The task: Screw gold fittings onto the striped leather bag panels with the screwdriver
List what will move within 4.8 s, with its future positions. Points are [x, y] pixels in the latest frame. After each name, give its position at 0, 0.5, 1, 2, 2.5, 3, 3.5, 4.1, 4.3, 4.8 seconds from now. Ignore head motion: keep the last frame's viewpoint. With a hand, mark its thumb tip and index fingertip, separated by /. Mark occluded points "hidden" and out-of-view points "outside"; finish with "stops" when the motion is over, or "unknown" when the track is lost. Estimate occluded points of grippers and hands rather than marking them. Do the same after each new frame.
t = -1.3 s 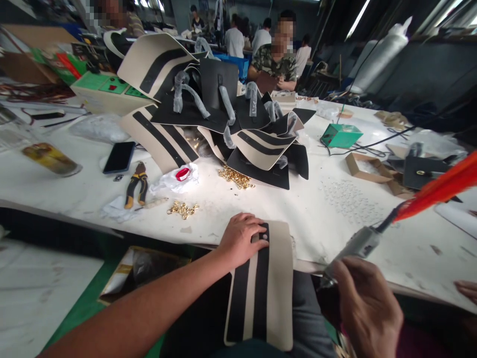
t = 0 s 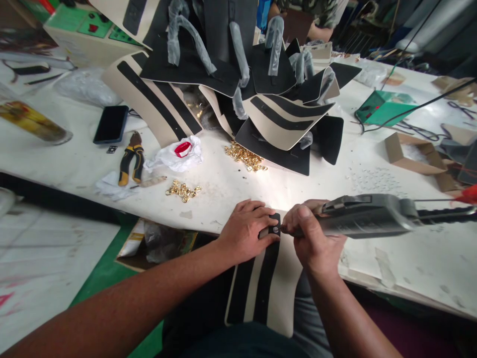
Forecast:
striped leather bag panel: [263, 275] [264, 275] [265, 278] [268, 267] [275, 297] [207, 288] [203, 285] [216, 310] [228, 315] [229, 321]
grey electric screwdriver: [354, 218] [349, 217] [326, 214] [410, 276] stops
left hand: [278, 238]/[279, 227] [279, 236]/[280, 227] [276, 234]/[278, 227] [276, 246]/[277, 230] [237, 244]/[261, 245] [172, 291]/[199, 255] [180, 268]/[204, 252] [191, 292]/[211, 270] [202, 296]/[216, 268] [200, 312]/[215, 268]
right hand: [299, 206]/[302, 220] [291, 211]/[299, 225] [275, 214]/[283, 222] unknown

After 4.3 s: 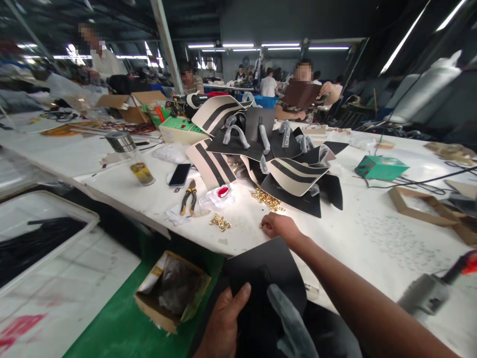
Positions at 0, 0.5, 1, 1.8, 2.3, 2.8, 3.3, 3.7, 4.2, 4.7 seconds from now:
striped leather bag panel: [268, 303] [269, 311] [289, 301] [297, 307] [302, 320] [305, 338] [312, 353] [328, 355] [325, 312] [314, 317]
small gold fitting: hidden hidden [318, 290] [314, 293] [311, 298] [311, 311] [317, 345] [328, 350] hidden hidden
left hand: [252, 281]/[257, 273] [253, 288]/[255, 274] [289, 294]/[283, 286] [308, 324]/[297, 306] [318, 354]/[300, 306] outside/[282, 317] [311, 350]/[278, 286] [299, 330]/[291, 308] [314, 310]/[313, 306] [309, 288]/[302, 275]
right hand: [267, 227]/[264, 227] [267, 221]/[270, 224] [324, 297]/[317, 301] [319, 303]/[312, 303] [319, 317]/[315, 307] outside/[331, 328] outside/[335, 354] outside/[333, 352] [333, 315]/[314, 307] [316, 287]/[311, 300]

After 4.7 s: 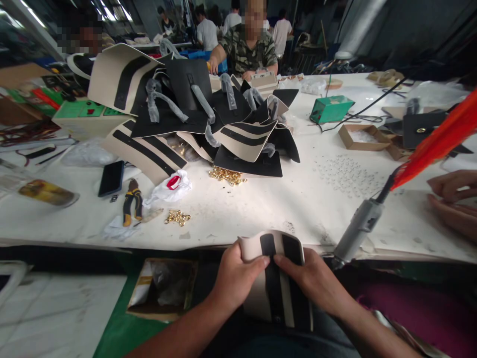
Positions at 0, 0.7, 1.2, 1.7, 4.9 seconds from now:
left hand: [268, 259]/[263, 247] [261, 243]/[261, 230] [263, 241]/[267, 234] [263, 241]/[265, 232] unknown
right hand: [273, 256]/[274, 267] [273, 240]/[272, 244] [272, 240]/[269, 241] [304, 238]/[309, 249] unknown

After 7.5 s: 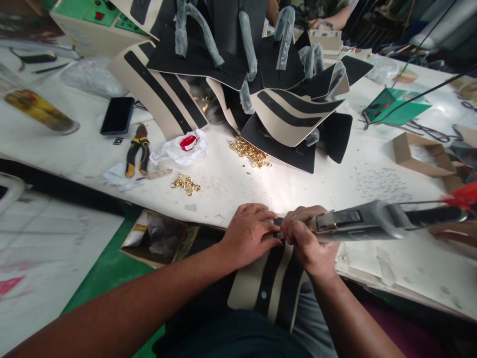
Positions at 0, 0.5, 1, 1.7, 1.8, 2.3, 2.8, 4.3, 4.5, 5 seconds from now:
striped leather bag panel: [268, 275] [268, 282] [273, 284] [281, 289] [285, 284] [268, 285] [283, 302] [267, 270] [265, 265] [269, 258]
grey electric screwdriver: [350, 223] [333, 216] [376, 254] [397, 268] stops
small gold fitting: hidden hidden hidden hidden hidden [287, 235] [306, 251] hidden hidden hidden
small gold fitting: hidden hidden hidden hidden hidden hidden hidden [280, 305] [278, 291] [280, 275]
left hand: [281, 240]/[280, 233] [280, 243]/[281, 234] [278, 243]/[281, 231] [289, 263]/[280, 246] [303, 294]/[289, 248] [254, 248]/[254, 232] [279, 270]/[282, 245] [253, 205]/[262, 212] [248, 204]/[263, 208] [271, 264]/[272, 248]
right hand: [291, 220]/[295, 230] [289, 220]/[293, 234] [367, 256]/[354, 260] [301, 303]/[298, 282] [293, 321]/[287, 300] outside [306, 264]/[307, 257] [282, 317]/[286, 311] [282, 296]/[282, 309] [280, 280]/[280, 277]

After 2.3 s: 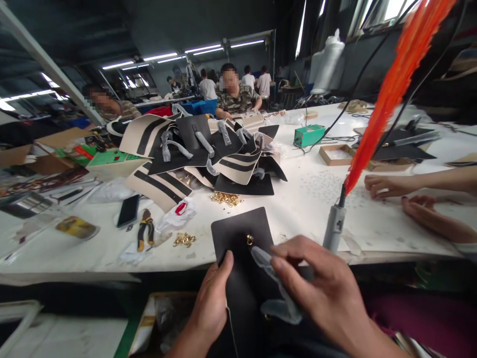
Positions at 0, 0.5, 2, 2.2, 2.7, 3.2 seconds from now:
striped leather bag panel: [247, 278] [248, 276] [247, 270] [244, 267] [245, 261] [244, 261]
small gold fitting: hidden hidden [260, 291] [258, 283] [256, 271] [254, 265]
left hand: [227, 253]/[232, 248] [236, 254]/[247, 246] [226, 230]/[237, 234] [221, 230]/[234, 230] [239, 259]/[248, 254] [237, 256]/[245, 255]
right hand: [272, 270]/[268, 265] [255, 248]/[253, 243] [264, 300]/[264, 293] [260, 285]/[265, 296] [257, 275]/[255, 272] [259, 271]/[251, 267]

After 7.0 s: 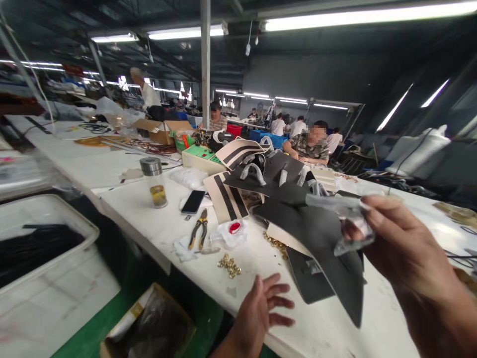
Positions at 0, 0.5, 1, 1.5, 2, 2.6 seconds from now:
striped leather bag panel: [324, 244] [227, 346] outside outside outside outside
small gold fitting: hidden hidden hidden hidden [287, 337] outside
left hand: [257, 277]/[282, 280] [212, 332]/[214, 310] outside/[175, 340] outside/[192, 343] [246, 352]/[246, 332] outside

